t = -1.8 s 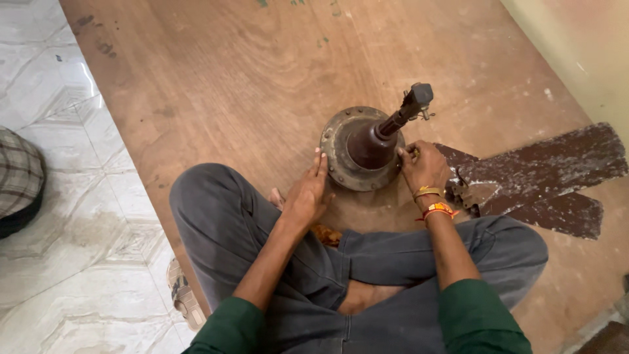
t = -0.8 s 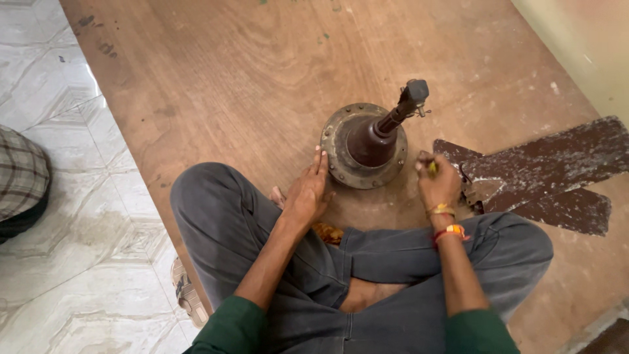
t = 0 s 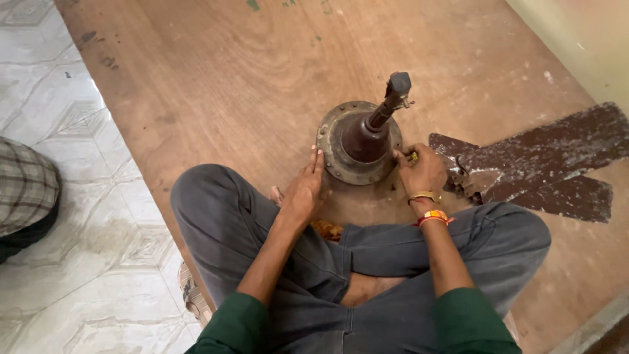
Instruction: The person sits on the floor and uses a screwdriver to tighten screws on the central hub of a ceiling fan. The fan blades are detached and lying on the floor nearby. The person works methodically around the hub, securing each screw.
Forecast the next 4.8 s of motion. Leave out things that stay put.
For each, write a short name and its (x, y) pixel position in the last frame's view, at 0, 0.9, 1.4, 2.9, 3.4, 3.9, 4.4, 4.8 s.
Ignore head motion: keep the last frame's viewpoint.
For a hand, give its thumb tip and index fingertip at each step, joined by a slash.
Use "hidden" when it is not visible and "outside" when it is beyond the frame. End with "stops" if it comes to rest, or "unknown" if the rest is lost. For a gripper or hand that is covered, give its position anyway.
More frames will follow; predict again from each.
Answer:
small yellow screwdriver: (414, 156) hidden hidden (495, 172) (503, 177) (511, 181) (425, 184) (403, 208)
brown paint-speckled fan blade: (550, 151) (550, 151) (550, 151) (550, 151) (550, 151) (546, 143) (501, 154) (488, 184)
small dark screw: (397, 155) (398, 162) (398, 160) (389, 186) stops
right hand: (397, 153)/(407, 153) (397, 165)/(397, 153) (403, 161)/(398, 155) (518, 139)/(515, 141) (483, 177)/(505, 195) (493, 155)/(498, 164) (457, 139)/(445, 147) (438, 175)/(429, 181)

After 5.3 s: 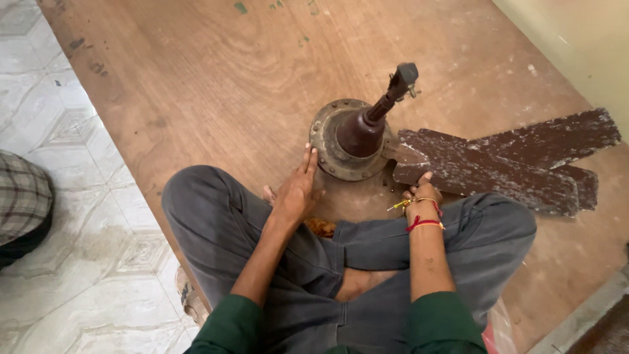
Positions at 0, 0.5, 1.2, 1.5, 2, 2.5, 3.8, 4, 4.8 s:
small yellow screwdriver: (401, 205) (403, 204) (405, 201) (406, 200) (405, 201) (409, 197) hidden hidden (404, 159)
brown paint-speckled fan blade: (484, 176) (486, 172) (487, 164) stops
small dark screw: (385, 183) (385, 183) (385, 183) (385, 183) (385, 183) (385, 183) hidden hidden (388, 153)
right hand: (430, 170)/(424, 178) (431, 169)/(426, 178) (432, 164)/(427, 172) (431, 164)/(426, 169) (430, 165)/(425, 172) (429, 173)/(417, 180) (381, 192)/(374, 185) (391, 173)/(386, 166) (391, 154)/(390, 148)

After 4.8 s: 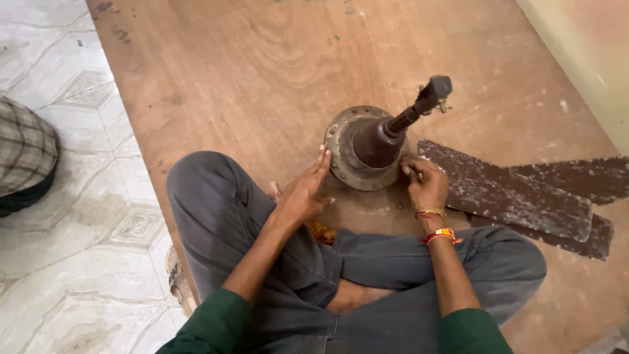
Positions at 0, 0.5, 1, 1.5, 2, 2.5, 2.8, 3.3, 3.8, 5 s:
brown paint-speckled fan blade: (501, 194) (499, 197) (500, 196) (504, 199) (509, 199) stops
left hand: (331, 203)/(326, 149) (329, 205)/(330, 149) (331, 206)/(331, 149) (324, 148)/(312, 137) (327, 161)/(329, 147) stops
right hand: (407, 169)/(406, 163) (402, 171)/(404, 165) (401, 170)/(407, 168) (402, 172)/(407, 172) (403, 171)/(406, 170) (405, 177)/(411, 170) (402, 173)/(413, 174) (401, 174)/(412, 175) (404, 175)/(410, 168) (402, 175)/(409, 168)

